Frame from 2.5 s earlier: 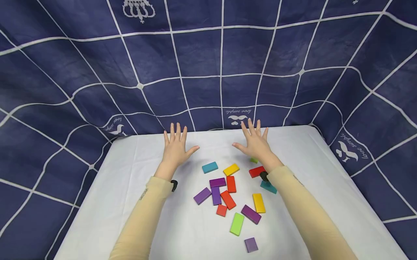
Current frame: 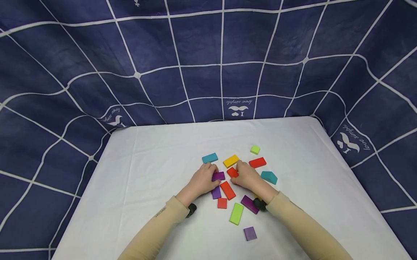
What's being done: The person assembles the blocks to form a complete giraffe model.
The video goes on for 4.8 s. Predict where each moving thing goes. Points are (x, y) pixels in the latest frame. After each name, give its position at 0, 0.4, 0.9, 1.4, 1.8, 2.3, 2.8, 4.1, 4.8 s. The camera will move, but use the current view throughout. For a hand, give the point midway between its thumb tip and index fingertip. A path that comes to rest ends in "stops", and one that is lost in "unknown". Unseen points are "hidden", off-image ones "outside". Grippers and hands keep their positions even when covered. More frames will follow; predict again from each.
dark magenta rectangular block: (218, 176) (219, 180) (224, 185) (223, 184) (223, 185) (223, 185) (222, 185) (222, 185) (226, 185)
red rectangular block: (233, 173) (236, 176) (238, 181) stops
purple rectangular block: (216, 193) (216, 193) (216, 193) (216, 193) (216, 193) (216, 193) (216, 195) (228, 190) (229, 189)
left hand: (217, 179) (218, 183) (222, 188) (223, 188) (223, 188) (222, 185) (216, 203) (220, 201) (224, 194)
right hand: (232, 178) (236, 181) (237, 185) stops

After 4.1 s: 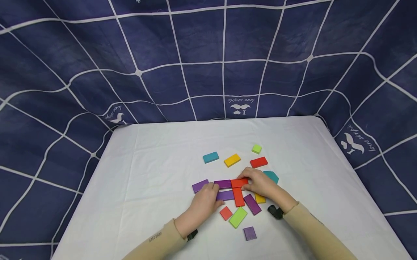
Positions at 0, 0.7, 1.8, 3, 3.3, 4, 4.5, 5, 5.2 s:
left hand: (220, 200) (225, 193) stops
right hand: (237, 186) (238, 186) (237, 200) (241, 196) (242, 191) (241, 190) (240, 190) (236, 222) (236, 226)

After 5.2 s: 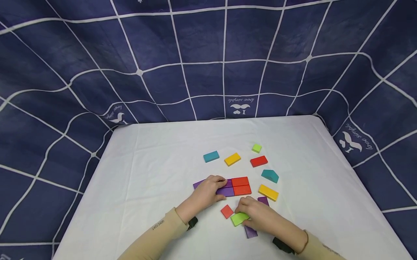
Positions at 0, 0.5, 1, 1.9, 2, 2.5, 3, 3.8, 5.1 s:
lime green rectangular block: (240, 218) (245, 214) (251, 205) stops
small purple square block: (251, 232) (251, 232) (251, 232) (251, 232) (251, 232) (251, 232) (251, 232) (251, 230) (252, 218)
right hand: (237, 224) (241, 222) (247, 212) (249, 205) (249, 205) (247, 204) (246, 204) (244, 239) (245, 223)

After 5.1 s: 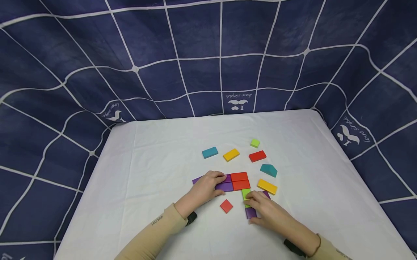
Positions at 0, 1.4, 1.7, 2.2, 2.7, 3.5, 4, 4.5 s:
purple rectangular block: (197, 180) (197, 180) (197, 180) (197, 180) (202, 181) (212, 205) (221, 207) (221, 206)
left hand: (224, 187) (224, 187) (224, 187) (222, 183) (200, 183) (212, 207) (221, 210) (221, 211)
right hand: (244, 218) (244, 198) stops

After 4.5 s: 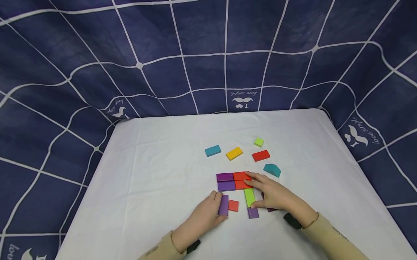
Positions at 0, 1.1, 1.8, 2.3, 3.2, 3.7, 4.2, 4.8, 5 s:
small red square block: (233, 206) (233, 206) (233, 206) (233, 206) (236, 206) (239, 206) (229, 220) (228, 219) (226, 217)
left hand: (223, 210) (223, 196) (224, 197) unknown

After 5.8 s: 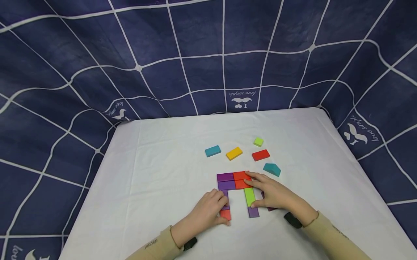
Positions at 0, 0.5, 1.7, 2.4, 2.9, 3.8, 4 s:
teal blue rectangular block: (212, 151) (212, 151) (212, 151) (203, 160) (202, 173) (208, 182) (208, 182)
left hand: (227, 219) (224, 196) (207, 154) (199, 164) (197, 178) (206, 185) (206, 185)

